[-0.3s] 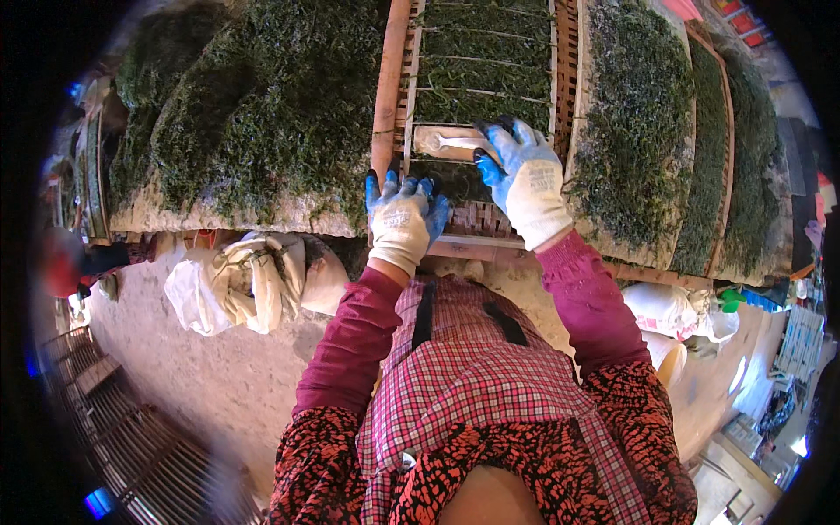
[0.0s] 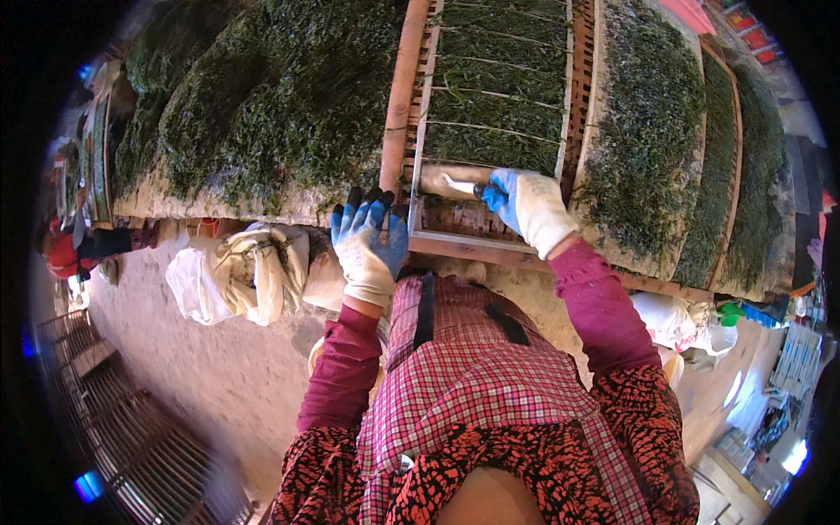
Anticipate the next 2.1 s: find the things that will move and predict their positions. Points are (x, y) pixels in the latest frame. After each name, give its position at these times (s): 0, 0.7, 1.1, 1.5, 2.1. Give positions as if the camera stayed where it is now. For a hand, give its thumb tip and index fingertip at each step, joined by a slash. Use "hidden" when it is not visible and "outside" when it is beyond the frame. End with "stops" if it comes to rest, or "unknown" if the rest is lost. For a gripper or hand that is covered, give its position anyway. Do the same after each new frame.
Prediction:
wooden pressing block with handle: (469, 184) (487, 186) (487, 186) hidden hidden
left hand: (395, 215)/(389, 198) (347, 240)/(342, 229) (278, 209)/(276, 205) (262, 203)/(256, 198) (265, 190)/(259, 193)
right hand: (489, 188)/(495, 179) (377, 199)/(374, 190) (327, 131)/(355, 92) (415, 46)/(451, 25) (383, 80)/(394, 84)

